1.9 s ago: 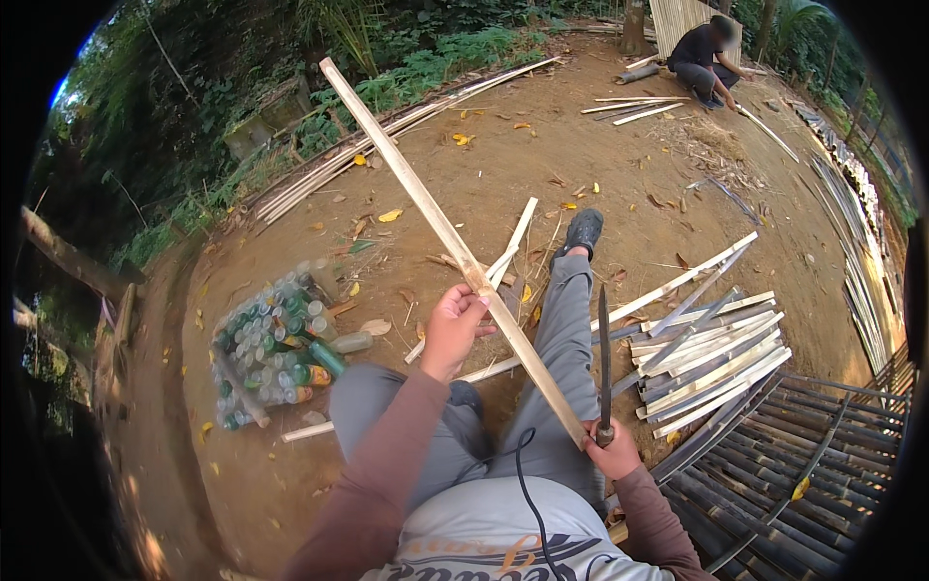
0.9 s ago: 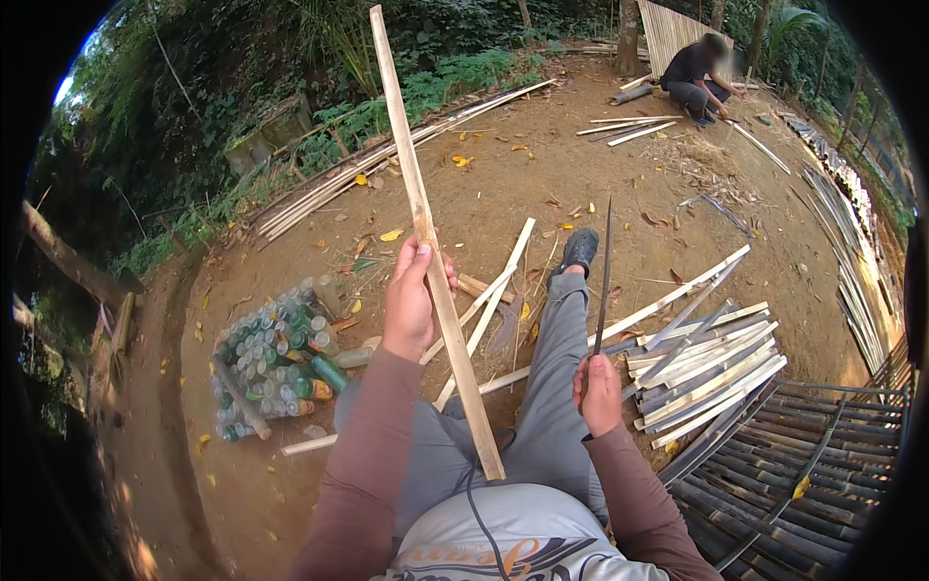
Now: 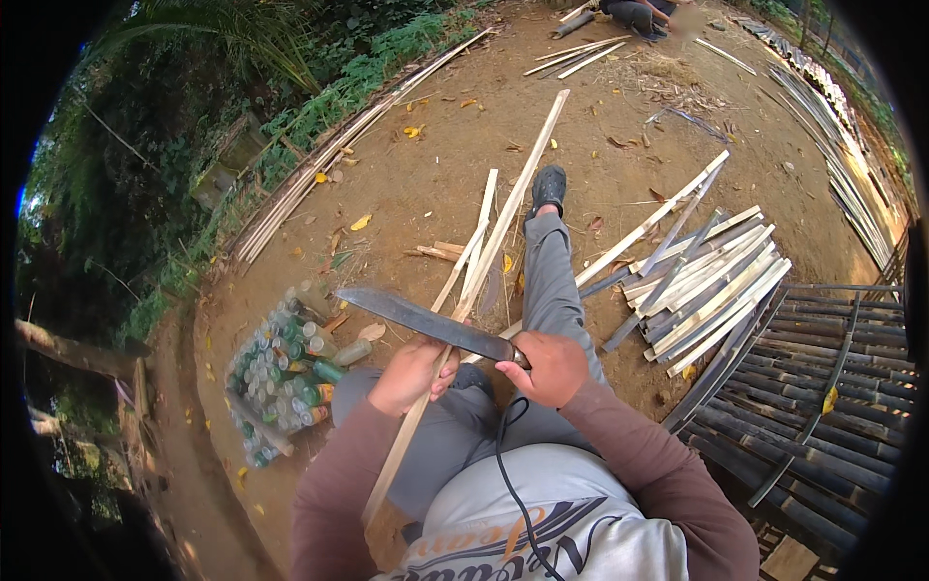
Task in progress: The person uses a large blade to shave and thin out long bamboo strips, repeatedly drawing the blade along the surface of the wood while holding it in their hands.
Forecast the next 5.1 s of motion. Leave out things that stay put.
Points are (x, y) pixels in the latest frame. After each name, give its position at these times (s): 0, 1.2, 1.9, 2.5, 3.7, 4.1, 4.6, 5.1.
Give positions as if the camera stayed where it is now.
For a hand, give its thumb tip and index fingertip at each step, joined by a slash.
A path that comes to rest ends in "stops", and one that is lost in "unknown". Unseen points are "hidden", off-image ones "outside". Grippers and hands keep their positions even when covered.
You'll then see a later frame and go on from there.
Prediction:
large machete blade: (436, 325) (467, 315) (512, 253) (609, 239) (635, 378) stops
long bamboo strip: (463, 309) (468, 367) (478, 377) (463, 365) (371, 314) (357, 303) (354, 320) (357, 322)
left hand: (447, 331)/(468, 332) (446, 397)/(463, 391) (454, 405)/(471, 403) (435, 419)/(455, 415) (362, 329)/(379, 321) (351, 326)/(367, 315) stops
right hand: (499, 364)/(523, 352) (528, 346)/(549, 337) (549, 303)/(565, 307) (619, 252)/(605, 277) (791, 161)/(802, 125) unknown

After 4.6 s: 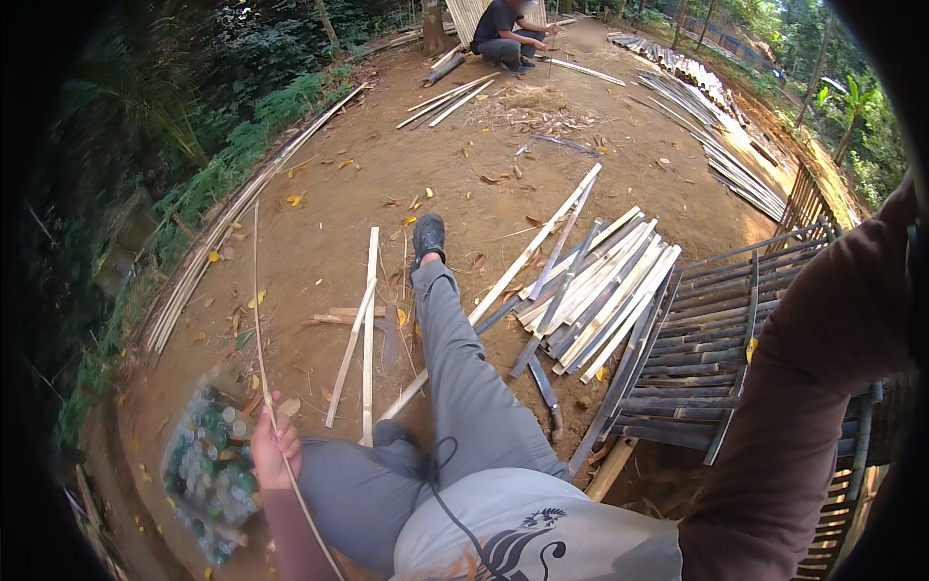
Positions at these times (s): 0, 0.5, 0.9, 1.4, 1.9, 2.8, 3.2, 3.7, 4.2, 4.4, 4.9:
long bamboo strip: (269, 399) (271, 401) (271, 396) (267, 393) (268, 393) (270, 393) (267, 399) (264, 406) (274, 387) (281, 391) (329, 402)
left hand: (263, 409)/(275, 395) (264, 408)/(278, 395) (267, 409)/(280, 396) (265, 409)/(278, 397) (265, 408)/(278, 397) (265, 408)/(278, 397) (263, 409)/(275, 394) (264, 408)/(277, 394) (270, 426)/(281, 418) (278, 431)/(290, 424) (326, 423)/(339, 416)

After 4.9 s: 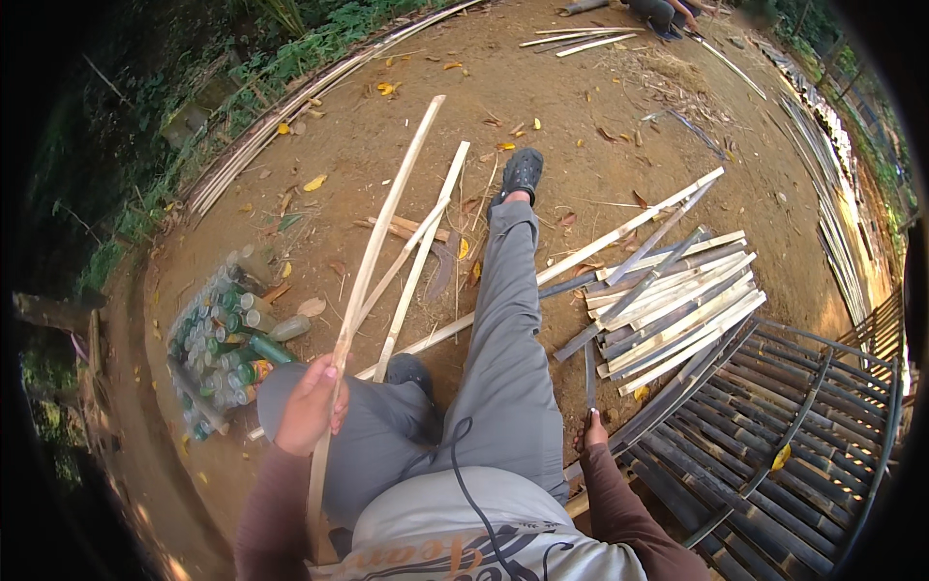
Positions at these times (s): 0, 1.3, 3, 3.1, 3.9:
large machete blade: (591, 389) (328, 432) (499, 235) (481, 255) (501, 219)
long bamboo strip: (344, 341) (397, 382) (399, 413) (393, 409) (383, 413)
left hand: (332, 366)/(351, 359) (384, 417)/(391, 403) (353, 480)/(367, 464) (349, 478)/(363, 463) (341, 502)/(340, 475)
right hand: (595, 409)/(582, 421) (456, 412)/(478, 391) (535, 270)/(557, 287) (524, 279)/(547, 294) (527, 239)/(542, 254)

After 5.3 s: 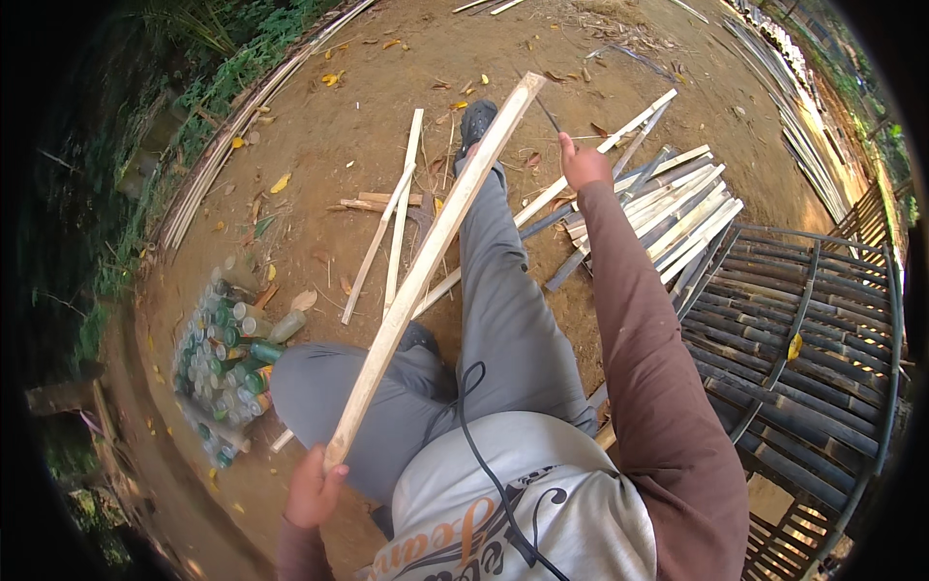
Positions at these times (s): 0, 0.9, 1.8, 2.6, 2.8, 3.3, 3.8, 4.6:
large machete blade: (549, 116) (313, 350) (402, 180) (504, 74) (499, 85) (402, 222) (372, 209) (526, 153)
long bamboo strip: (380, 353) (306, 334) (334, 376) (355, 384) (334, 366) (314, 339) (353, 360) (337, 366)
left hand: (344, 462)/(336, 461) (297, 375)/(315, 366) (328, 431)/(323, 409) (333, 451)/(326, 429) (328, 433)/(326, 413) (298, 375)/(332, 384) (330, 402)/(359, 433) (314, 416)/(350, 432)
right hand: (559, 135)/(577, 161) (383, 363)/(413, 334) (454, 220)/(486, 213) (528, 116)/(551, 136) (527, 139)/(539, 162) (446, 295)/(450, 307) (429, 271)/(462, 255) (540, 179)/(525, 212)

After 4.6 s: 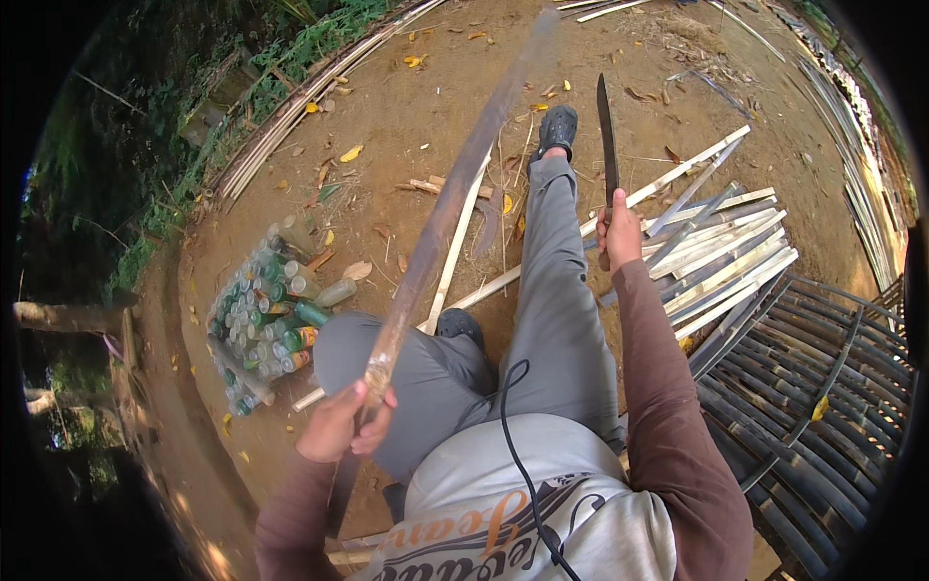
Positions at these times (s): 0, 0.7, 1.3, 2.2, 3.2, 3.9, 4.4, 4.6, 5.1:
large machete blade: (610, 163) (629, 298) (645, 329) (628, 276) (650, 274) (644, 235) (573, 261) (463, 327) (656, 182)
long bamboo strip: (392, 334) (373, 282) (438, 236) stops
bamboo strip with dark patch: (671, 245) (671, 245) (671, 245) (675, 241) (651, 226) (548, 279) (525, 279) (534, 267) (534, 277)
left hand: (358, 378)/(390, 401) (358, 309)/(348, 301) (306, 286)/(319, 285) (317, 289)/(322, 291) (625, 255)/(612, 255) (486, 356)/(513, 353) (448, 384)/(470, 377) (451, 380)/(469, 372) (457, 370)/(472, 372)
right hand: (620, 191)/(600, 221) (639, 314)/(626, 342) (621, 342)/(621, 355) (596, 293)/(605, 298) (592, 344)/(606, 350) (614, 297)/(610, 309) (583, 327)/(591, 322) (527, 369)/(552, 350) (666, 232)/(675, 252)

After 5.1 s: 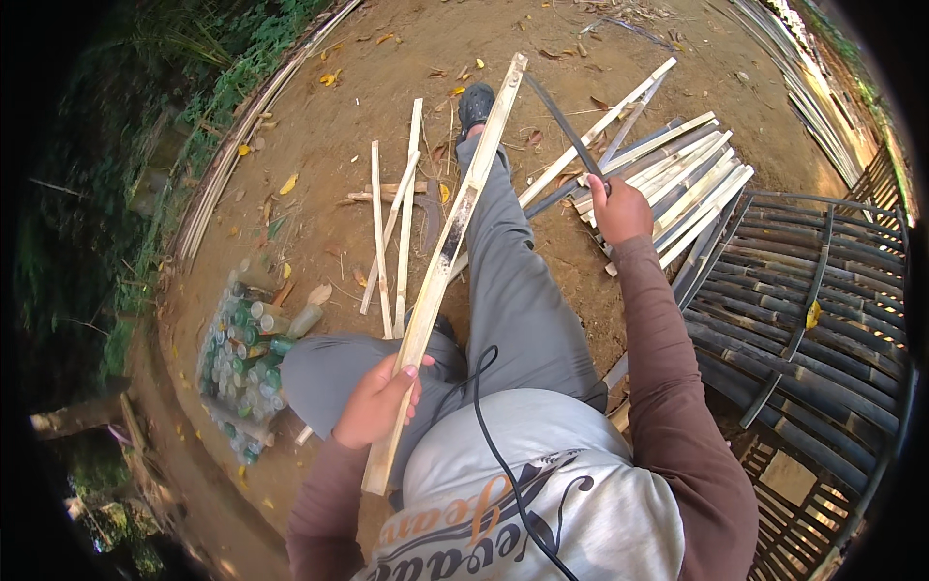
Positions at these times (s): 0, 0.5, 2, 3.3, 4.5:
large machete blade: (570, 134) (571, 271) (636, 256) (664, 254) (651, 235)
bamboo strip with dark patch: (444, 259) (515, 209) (557, 226) (553, 230) (505, 215)
left hand: (413, 368)/(430, 366) (494, 275)/(505, 277) (523, 286)/(532, 292) (509, 281)/(520, 287) (471, 266)/(494, 272)
right hand: (592, 179)/(609, 197) (607, 321)/(629, 324) (665, 315)/(682, 329) (680, 306)/(684, 325) (657, 279)/(644, 299)

